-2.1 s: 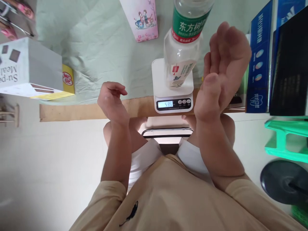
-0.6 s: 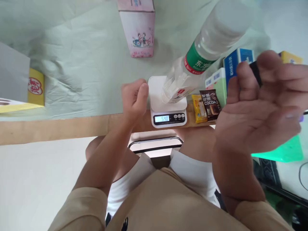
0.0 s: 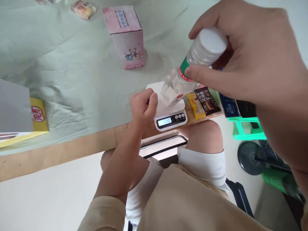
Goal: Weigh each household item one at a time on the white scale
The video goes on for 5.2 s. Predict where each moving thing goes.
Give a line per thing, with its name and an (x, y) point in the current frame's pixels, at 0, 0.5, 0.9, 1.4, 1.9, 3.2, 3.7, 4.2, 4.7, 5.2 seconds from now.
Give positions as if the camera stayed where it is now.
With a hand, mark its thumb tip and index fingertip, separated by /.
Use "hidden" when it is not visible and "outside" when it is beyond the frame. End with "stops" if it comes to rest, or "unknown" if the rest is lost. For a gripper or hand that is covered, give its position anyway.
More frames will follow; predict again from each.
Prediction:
clear bottle with green label: (187, 72) (201, 62) (209, 56) (212, 56) (215, 58) stops
pink glass-cup box: (125, 36) (125, 36) (125, 36) (125, 36) (125, 37) (147, 46) (182, 77) (177, 80) stops
left hand: (158, 92)/(146, 108) (147, 85)/(142, 103) (140, 83)/(138, 102) (131, 80)/(133, 101) (121, 71)/(127, 82) (121, 84)/(130, 53) (166, 98)/(162, 91) (149, 95)/(157, 90) (138, 88)/(137, 100) (138, 87)/(143, 96)

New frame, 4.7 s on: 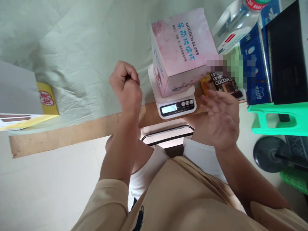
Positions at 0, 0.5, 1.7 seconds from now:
left hand: (135, 66)/(135, 81) (136, 66)/(142, 76) (136, 77)/(139, 76)
right hand: (222, 114)/(212, 95) (216, 114)/(207, 94) (208, 108)/(215, 82)

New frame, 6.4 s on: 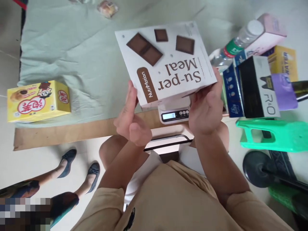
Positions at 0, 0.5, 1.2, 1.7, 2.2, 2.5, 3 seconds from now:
white Su-per Meal box: (166, 64) (180, 86) (177, 88) (177, 88) (177, 88) (172, 88) (166, 89)
left hand: (127, 127)/(134, 91) (148, 119)/(153, 97) (132, 89)/(137, 92) (129, 86)/(138, 104) (136, 86)/(148, 99) (145, 97)/(148, 92) (141, 94)/(141, 89)
right hand: (206, 87)/(207, 60) (204, 103)/(203, 82) (222, 134)/(228, 114) (218, 133)/(223, 117) unknown

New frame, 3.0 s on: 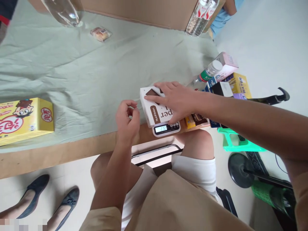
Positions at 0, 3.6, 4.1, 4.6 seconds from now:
white Su-per Meal box: (158, 106) (190, 63) stops
yellow cream puff box: (24, 120) (10, 129) (128, 98) (162, 106)
left hand: (135, 111)/(136, 107) outside (112, 117)/(119, 101) (148, 110)/(150, 107)
right hand: (167, 124)/(144, 96) (33, 120)/(49, 116) (156, 106)/(154, 95) (179, 119)/(181, 107)

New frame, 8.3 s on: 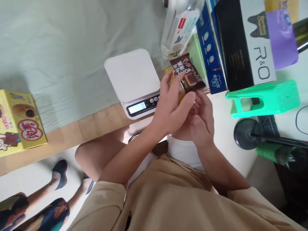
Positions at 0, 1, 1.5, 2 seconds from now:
brown cocoa snack packet: (188, 73) (153, 63) (124, 82) (126, 77)
left hand: (194, 92)/(188, 77) (152, 80)/(146, 52) (113, 75)/(115, 66) (107, 75)/(117, 94)
right hand: (191, 117)/(197, 93) (158, 116)/(144, 95) (136, 111)/(129, 95) (149, 99)/(143, 87)

